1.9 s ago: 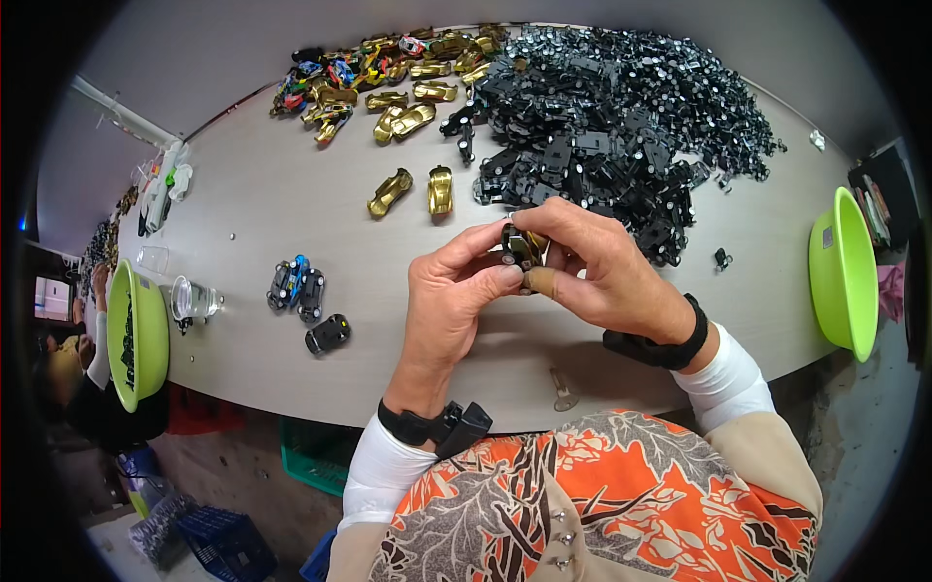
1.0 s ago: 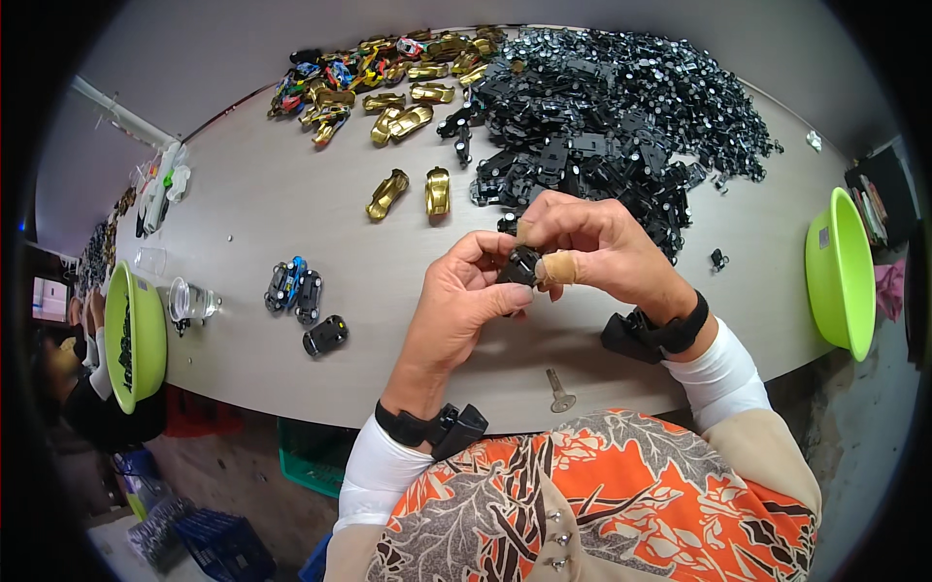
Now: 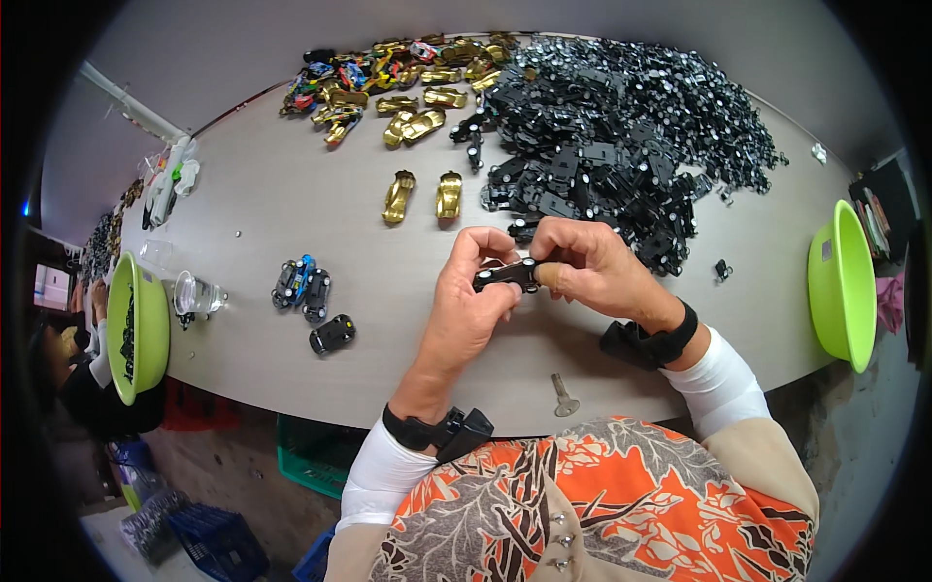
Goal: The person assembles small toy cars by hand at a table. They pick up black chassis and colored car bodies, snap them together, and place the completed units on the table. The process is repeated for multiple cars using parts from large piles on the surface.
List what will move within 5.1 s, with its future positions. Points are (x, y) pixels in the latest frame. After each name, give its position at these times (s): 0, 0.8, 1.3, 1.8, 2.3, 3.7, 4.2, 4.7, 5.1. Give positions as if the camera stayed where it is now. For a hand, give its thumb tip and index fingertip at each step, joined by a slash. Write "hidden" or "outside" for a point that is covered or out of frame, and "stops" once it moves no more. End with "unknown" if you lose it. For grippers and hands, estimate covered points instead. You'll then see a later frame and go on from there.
black toy car chassis: (507, 275) (520, 300) (359, 302) (340, 281) stops
gold toy car body: hidden (444, 323) (444, 323) (460, 302) (450, 192) (546, 282) (560, 266) (577, 245) (570, 237)
left hand: (518, 280)/(513, 244) (530, 312)/(527, 297) (365, 312)/(358, 290) (456, 320)/(449, 282) (448, 207)/(441, 179) (539, 287)/(545, 237) (535, 274)/(529, 257) (526, 266)/(528, 210) (524, 257)/(524, 211)
right hand: (544, 274)/(543, 266) (542, 290)/(539, 281) (536, 278)/(540, 265) (553, 246)/(551, 237) (545, 246)/(532, 229) (566, 305)/(571, 285) (582, 284)/(577, 270) (561, 245)/(558, 217) (570, 256)/(554, 205)

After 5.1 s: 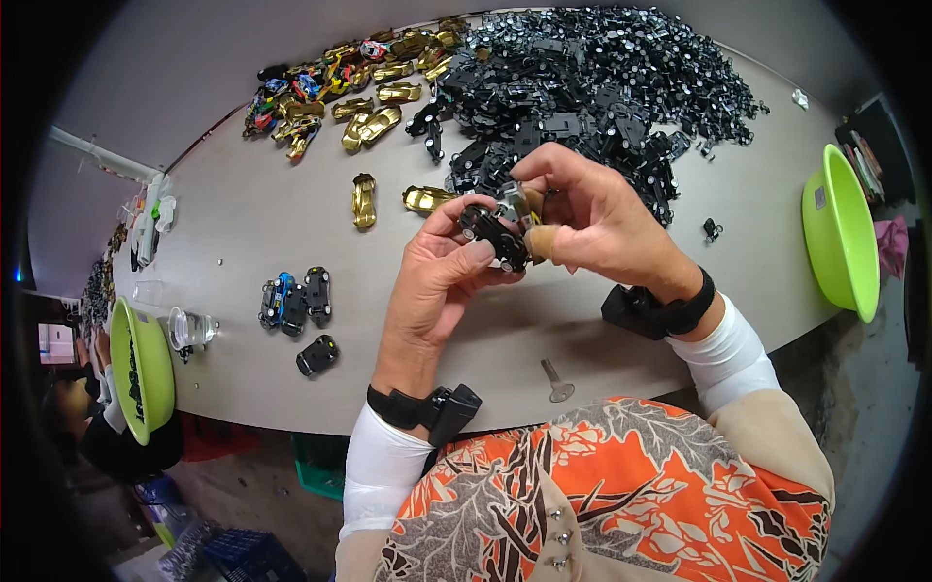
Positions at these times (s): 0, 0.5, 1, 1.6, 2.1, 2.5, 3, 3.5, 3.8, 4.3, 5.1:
gold toy car body: (524, 221) (524, 220) (511, 236) (511, 232) (513, 241) hidden hidden hidden hidden hidden hidden
black toy car chassis: (494, 237) (481, 234) (489, 242) (493, 236) (495, 244) (494, 261) (462, 241) (495, 267) (487, 296) (466, 316) (310, 286)
left hand: (490, 245)/(487, 197) (481, 242)/(477, 195) (497, 257)/(492, 202) (502, 247)/(494, 192) (503, 264)/(501, 207) (511, 275)/(509, 256) (471, 237)/(461, 214) (517, 276)/(522, 258) (499, 304)/(503, 283) (483, 310)/(489, 295) (311, 281)/(297, 253)
right hand: (538, 238)/(514, 187) (534, 238)/(513, 182) (522, 255)/(497, 215) (516, 251)/(496, 212) (521, 244)/(503, 224) (528, 251)/(524, 245) (503, 265)/(512, 259) (526, 258)/(525, 249) (507, 287)/(504, 277) (500, 296)/(492, 298) (543, 215)/(543, 210)

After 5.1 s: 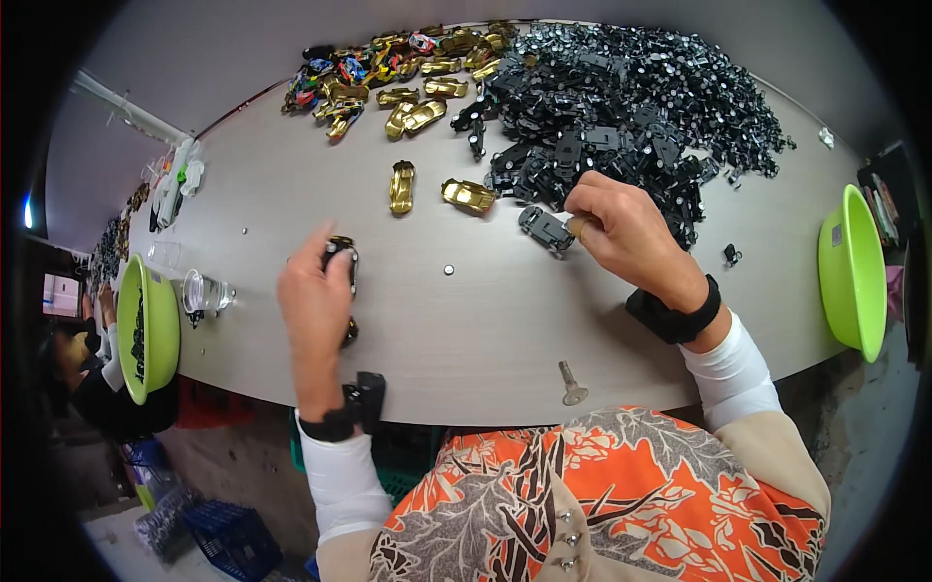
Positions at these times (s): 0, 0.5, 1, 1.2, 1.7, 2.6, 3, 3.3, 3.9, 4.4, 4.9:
black toy car chassis: (341, 262) (320, 217) stops
gold, red and white car body: (467, 195) (475, 205) (545, 234) (539, 253) (600, 185) (577, 201) (553, 218) (552, 220) (574, 212) (563, 215) (553, 226)
black toy car chassis: hidden hidden hidden hidden (543, 220) (525, 232) (524, 227) (536, 233) (523, 218) (538, 227) (542, 237)
left hand: (341, 258)/(330, 229) (456, 217)/(465, 194) (536, 247)/(538, 210) (545, 254)/(539, 210) (546, 238)/(529, 212) (514, 217)/(512, 210) (516, 209)/(512, 208) (538, 238)/(531, 204) (521, 224)/(522, 174) (541, 239)/(537, 187) (543, 241)/(548, 198)
right hand: (578, 222)/(578, 217) (572, 236)/(569, 229) (569, 235)/(545, 209) (569, 256)/(559, 260) (620, 206)/(612, 183) (593, 215)/(564, 184) (563, 234)/(547, 206) (556, 235)/(550, 202) (568, 236)/(571, 178) (574, 244)/(559, 195) (560, 241)/(546, 208)

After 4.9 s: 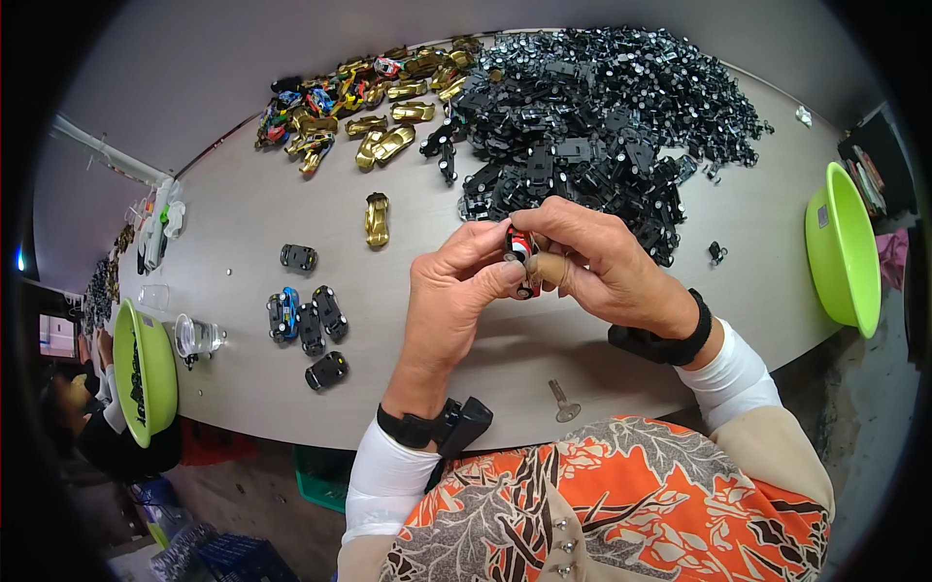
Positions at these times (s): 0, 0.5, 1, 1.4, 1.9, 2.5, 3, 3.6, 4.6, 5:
black toy car chassis: (517, 262) (524, 259) (513, 278) (509, 282) (495, 267) (491, 266) (517, 281) (457, 293) (307, 279) (307, 279)
gold and yellow car body: (377, 220) (377, 220) (377, 220) (377, 220) (377, 220) (377, 220) (377, 220) (377, 220) (448, 248) (486, 265)
left hand: (518, 266)/(520, 221) (525, 275)/(528, 225) (536, 295)/(535, 283) (531, 294)/(529, 280) (515, 268)/(498, 248) (498, 248)/(486, 227) (534, 287)/(521, 226) (456, 307)/(465, 263) (471, 268)/(455, 232) (507, 285)/(491, 227)
right hand: (536, 264)/(518, 233) (537, 266)/(531, 233) (547, 273)/(542, 265) (538, 275)/(540, 270) (538, 260)/(526, 253) (532, 283)/(534, 284) (546, 274)/(540, 268) (517, 300)/(516, 288) (532, 250)/(526, 235) (530, 255)/(516, 233)

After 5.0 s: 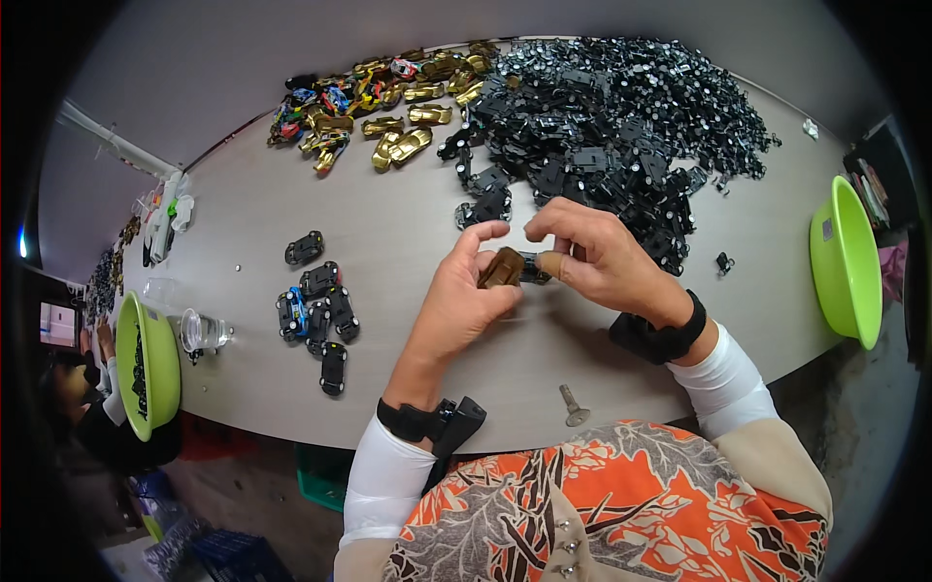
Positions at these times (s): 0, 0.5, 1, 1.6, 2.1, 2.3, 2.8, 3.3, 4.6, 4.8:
gold and yellow car body: (502, 269) (526, 291) (562, 292) (552, 259) (555, 246) (548, 256) (588, 239) (572, 250) (560, 259) (557, 257)
black toy car chassis: (533, 268) (533, 268) (537, 268) (532, 267) (528, 261) (532, 266) (523, 254) (536, 262) (553, 276) (545, 280)
left hand: (522, 290)/(507, 232) (514, 296)/(520, 278) (513, 274)/(528, 251) (532, 276)/(524, 228) (530, 260)/(525, 217) (535, 267)/(532, 225) (514, 251)/(517, 213) (531, 264)/(529, 217) (546, 279)/(546, 229) (550, 279)/(553, 254)
right hand: (546, 261)/(533, 239) (553, 309)/(554, 294) (587, 294)/(584, 284) (574, 285)/(559, 254) (567, 279)/(554, 243) (567, 281)/(555, 242) (592, 255)/(583, 202) (574, 273)/(572, 217) (564, 277)/(547, 245) (567, 274)/(547, 260)

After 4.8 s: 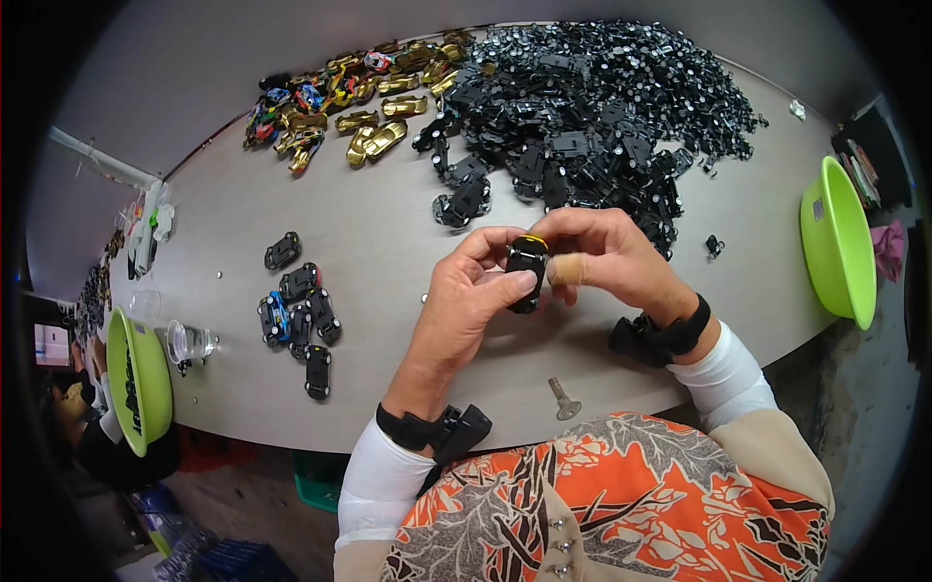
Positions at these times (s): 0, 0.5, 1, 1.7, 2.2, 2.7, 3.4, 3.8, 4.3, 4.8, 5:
black toy car chassis: (526, 272) (523, 279) (496, 254) (522, 295) (370, 272) (311, 258) stops
gold, red and yellow car body: hidden hidden hidden hidden hidden hidden (472, 240) (470, 267) (511, 260) (539, 270) (544, 250)
black toy car chassis: (466, 204) (466, 204) (466, 204) (466, 204) (466, 204) (466, 204) (466, 204) (466, 204) (466, 204) (459, 185) (471, 223)
left hand: (532, 270)/(534, 244) (535, 288)/(535, 277) (498, 252)/(480, 229) (529, 305)/(530, 294) (373, 279)/(372, 262) (386, 150)/(370, 141) (480, 272)/(474, 238) (473, 278)/(484, 257) (513, 296)/(511, 266) (473, 198)/(453, 169) (470, 228)/(470, 182)
right hand: (549, 264)/(527, 250) (549, 273)/(544, 262) (534, 278)/(532, 271) (541, 290)/(539, 279) (517, 294)/(519, 282) (524, 277)/(528, 268) (514, 262)/(502, 211) (527, 273)/(521, 245) (522, 273)/(519, 256) (561, 282)/(556, 269) (557, 264)/(548, 244)

